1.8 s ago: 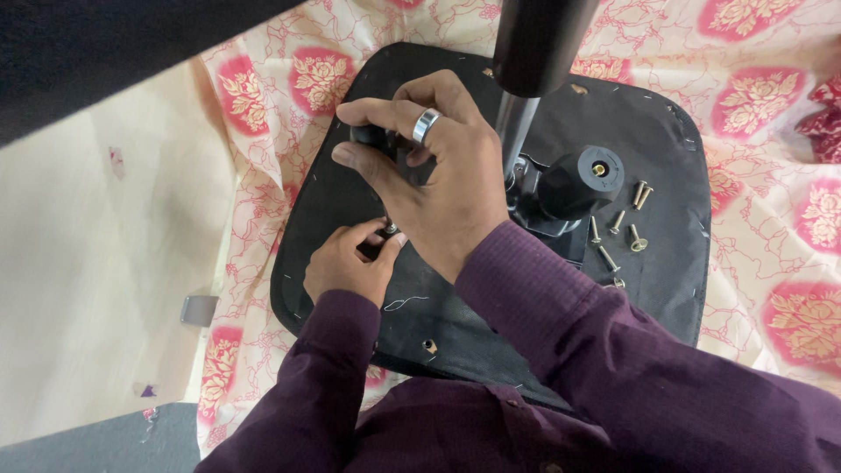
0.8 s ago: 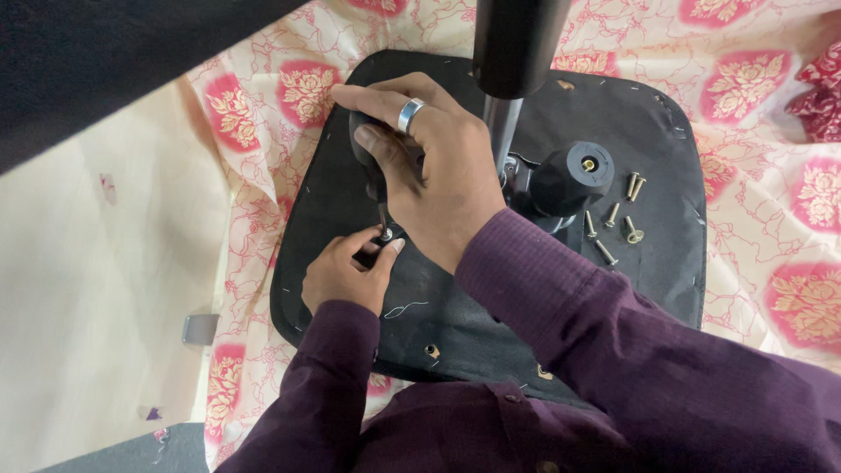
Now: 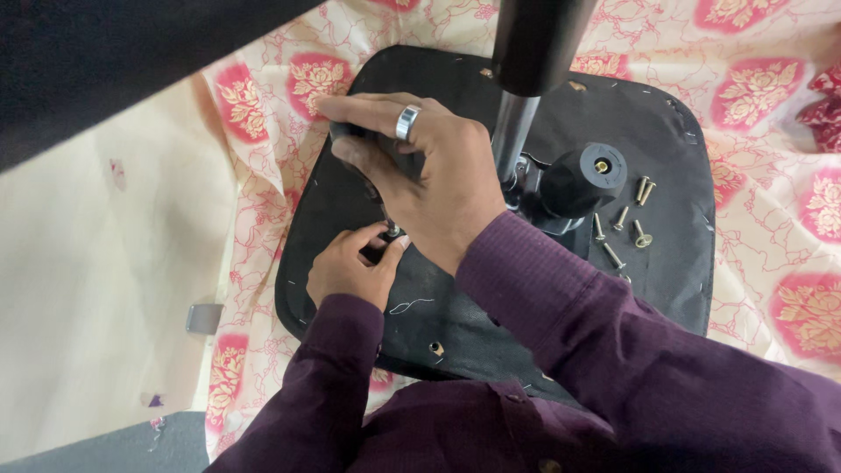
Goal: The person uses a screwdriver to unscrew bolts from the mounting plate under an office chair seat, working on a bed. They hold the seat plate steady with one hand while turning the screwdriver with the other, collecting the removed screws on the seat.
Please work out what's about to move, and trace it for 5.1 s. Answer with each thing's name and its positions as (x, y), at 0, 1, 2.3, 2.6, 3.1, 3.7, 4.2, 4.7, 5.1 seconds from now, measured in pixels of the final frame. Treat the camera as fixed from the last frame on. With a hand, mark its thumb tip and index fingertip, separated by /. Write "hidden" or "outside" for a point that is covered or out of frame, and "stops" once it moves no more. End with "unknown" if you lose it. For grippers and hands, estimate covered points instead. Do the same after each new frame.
black-handled screwdriver: (368, 168) (377, 166) (380, 168) (391, 151) (389, 150) (385, 152) (394, 150) (391, 155) (386, 160)
right hand: (338, 151)/(318, 101) (357, 132)/(336, 94) (352, 143)/(349, 110) (393, 115)/(366, 76) (381, 119)/(358, 74) (374, 125)/(353, 82) (382, 113)/(368, 67) (369, 123)/(360, 80) (358, 136)/(353, 91)

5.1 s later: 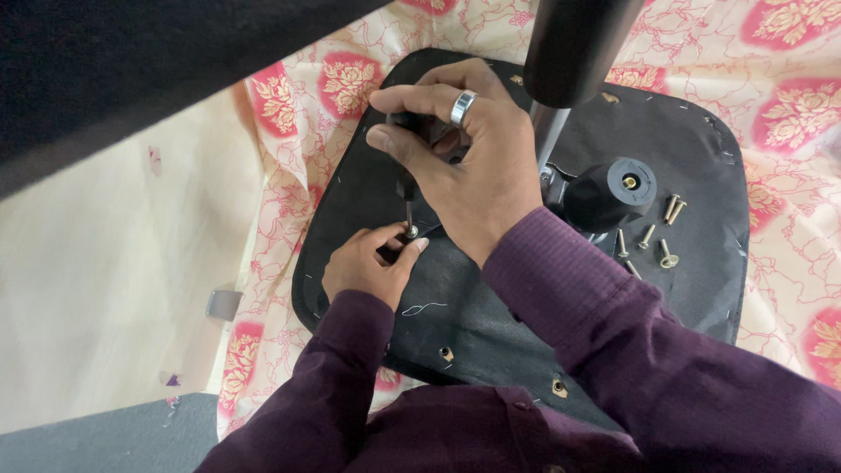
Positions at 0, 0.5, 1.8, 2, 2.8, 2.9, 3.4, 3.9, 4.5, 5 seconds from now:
right hand: (380, 140)/(377, 96) (370, 146)/(360, 93) (373, 144)/(370, 103) (383, 132)/(365, 90) (405, 131)/(375, 83) (405, 134)/(377, 93) (407, 140)/(376, 105) (397, 148)/(380, 98) (407, 128)/(397, 74) (396, 145)/(383, 96)

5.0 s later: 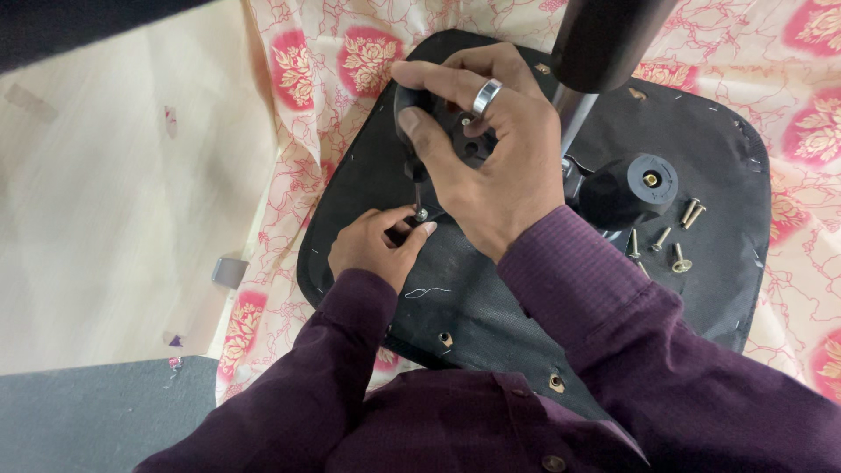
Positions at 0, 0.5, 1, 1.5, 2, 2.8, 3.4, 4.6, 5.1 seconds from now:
right hand: (408, 122)/(399, 69) (417, 114)/(391, 68) (411, 105)/(388, 64) (404, 117)/(387, 66) (409, 121)/(384, 65) (386, 141)/(388, 85) (402, 122)/(395, 74) (397, 134)/(405, 79) (399, 123)/(405, 81)

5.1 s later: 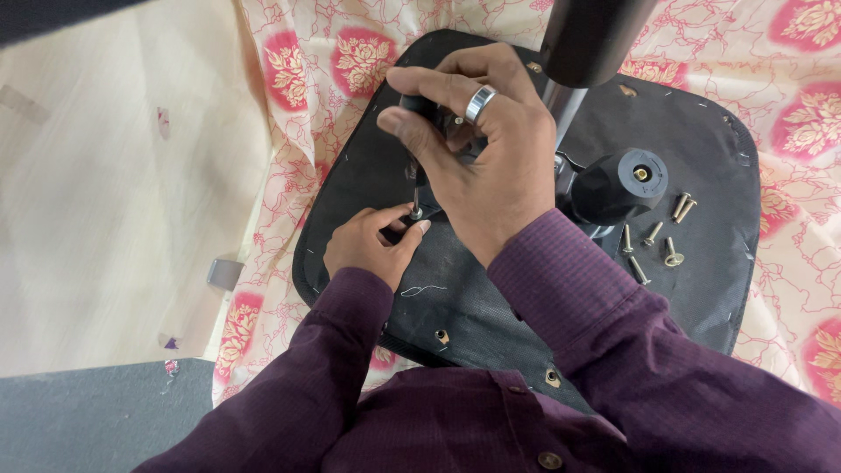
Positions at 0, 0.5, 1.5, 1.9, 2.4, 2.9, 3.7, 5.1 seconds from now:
black-handled screwdriver: (418, 146) (423, 136) (422, 129) (422, 139) (418, 142) (418, 135) (415, 141) (412, 142)
right hand: (389, 118)/(395, 77) (414, 101)/(404, 55) (419, 102)/(408, 31) (402, 110)/(403, 48) (396, 124)/(404, 73) (413, 108)/(403, 51) (395, 116)/(393, 65) (393, 122)/(391, 75)

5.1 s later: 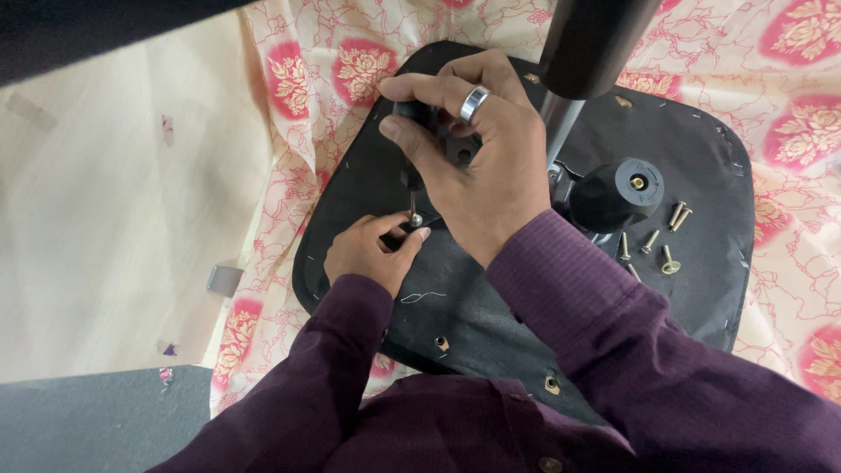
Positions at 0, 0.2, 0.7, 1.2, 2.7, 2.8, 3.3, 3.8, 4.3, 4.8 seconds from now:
black-handled screwdriver: (411, 151) (414, 147) (417, 150) (425, 140) (426, 136) (420, 138) (421, 144) (422, 146) stops
right hand: (393, 131)/(391, 86) (410, 117)/(396, 76) (398, 125)/(403, 84) (421, 105)/(418, 59) (430, 110)/(430, 57) (417, 113)/(421, 62) (426, 109)/(411, 67) (426, 114)/(405, 65) (412, 118)/(406, 75) (408, 124)/(402, 82)

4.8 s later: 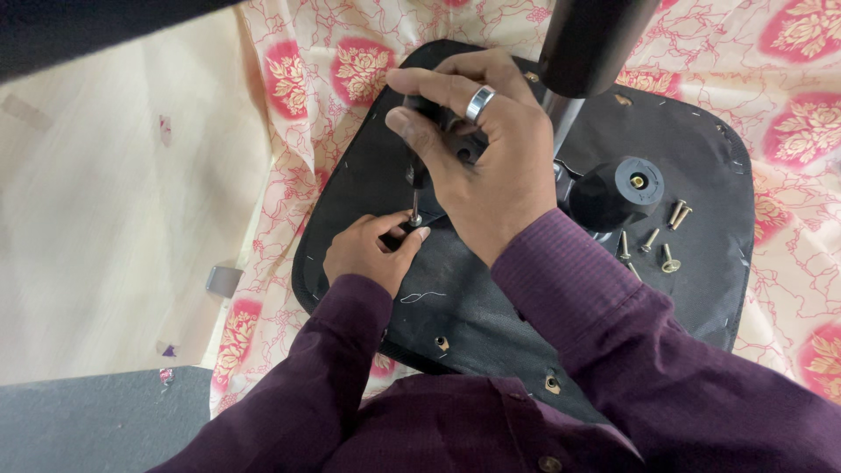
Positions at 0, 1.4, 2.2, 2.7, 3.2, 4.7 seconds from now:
right hand: (405, 124)/(399, 81) (426, 108)/(410, 53) (398, 128)/(407, 77) (420, 119)/(410, 72) (412, 120)/(403, 73) (394, 141)/(411, 116)

